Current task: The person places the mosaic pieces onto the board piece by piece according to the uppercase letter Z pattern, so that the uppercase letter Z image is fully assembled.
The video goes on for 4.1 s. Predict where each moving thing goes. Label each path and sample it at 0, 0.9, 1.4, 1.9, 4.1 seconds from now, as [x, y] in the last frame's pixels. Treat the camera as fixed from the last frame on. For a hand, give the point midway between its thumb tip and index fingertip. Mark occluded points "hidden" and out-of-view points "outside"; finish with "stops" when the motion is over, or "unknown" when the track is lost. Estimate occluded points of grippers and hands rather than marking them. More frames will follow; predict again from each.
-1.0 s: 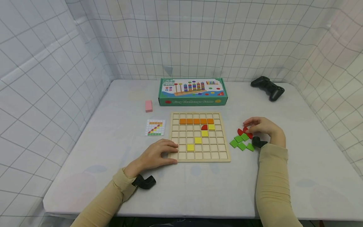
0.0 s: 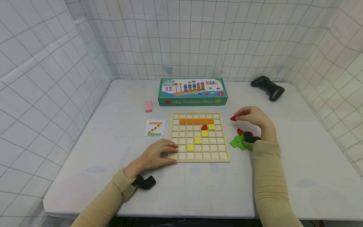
red quarter-circle tile: [233, 119] [198, 133] stops
right hand: [229, 117] [193, 130] [192, 130] [210, 118] [232, 125]

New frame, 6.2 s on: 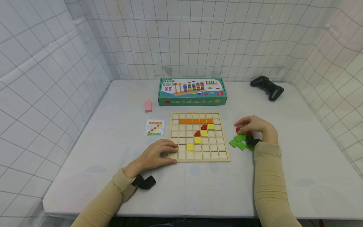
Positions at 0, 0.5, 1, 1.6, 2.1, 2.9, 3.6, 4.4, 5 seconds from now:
red quarter-circle tile: [238, 131] [237, 127] [230, 121] [198, 125] [190, 138] stops
right hand: [230, 129] [230, 128] [222, 123] [193, 124] [184, 136] [190, 130] [222, 117] [240, 121] [242, 126]

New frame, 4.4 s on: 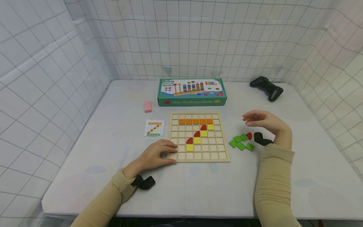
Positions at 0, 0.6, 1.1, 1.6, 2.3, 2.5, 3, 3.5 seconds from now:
right hand: [240, 121] [242, 126] [242, 129] [244, 130] [243, 132] stops

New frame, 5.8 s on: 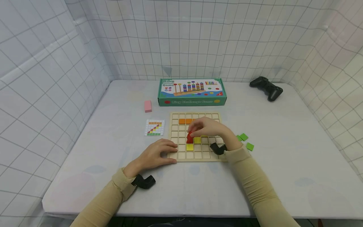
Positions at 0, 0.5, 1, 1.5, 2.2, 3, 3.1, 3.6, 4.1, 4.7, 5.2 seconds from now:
red quarter-circle tile: [190, 136] [183, 145] stops
right hand: [184, 134] [178, 143] [177, 144] [187, 131] [222, 115] [233, 126] [234, 128] [235, 133] [236, 135] stops

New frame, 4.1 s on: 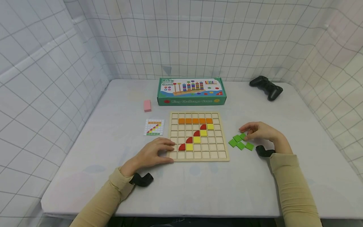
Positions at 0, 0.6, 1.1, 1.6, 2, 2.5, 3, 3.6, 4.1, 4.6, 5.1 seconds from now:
green square tile: [243, 136] [243, 136] [245, 136] [242, 134] [228, 135] [193, 149] [183, 153] stops
right hand: [236, 135] [237, 136] [237, 136] [235, 133] [222, 135] [187, 147] [176, 151] [175, 153] [184, 141] [211, 126] [225, 129]

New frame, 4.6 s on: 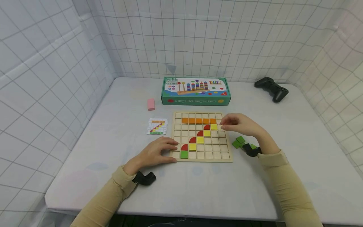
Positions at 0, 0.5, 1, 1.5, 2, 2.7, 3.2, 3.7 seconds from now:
green square tile: [240, 139] [240, 139] [240, 139] [240, 139] [240, 140] [240, 138] [234, 138] [207, 141]
right hand: [215, 126] [229, 130] [233, 132] [233, 134] [233, 137] [233, 138] [229, 137] [201, 140]

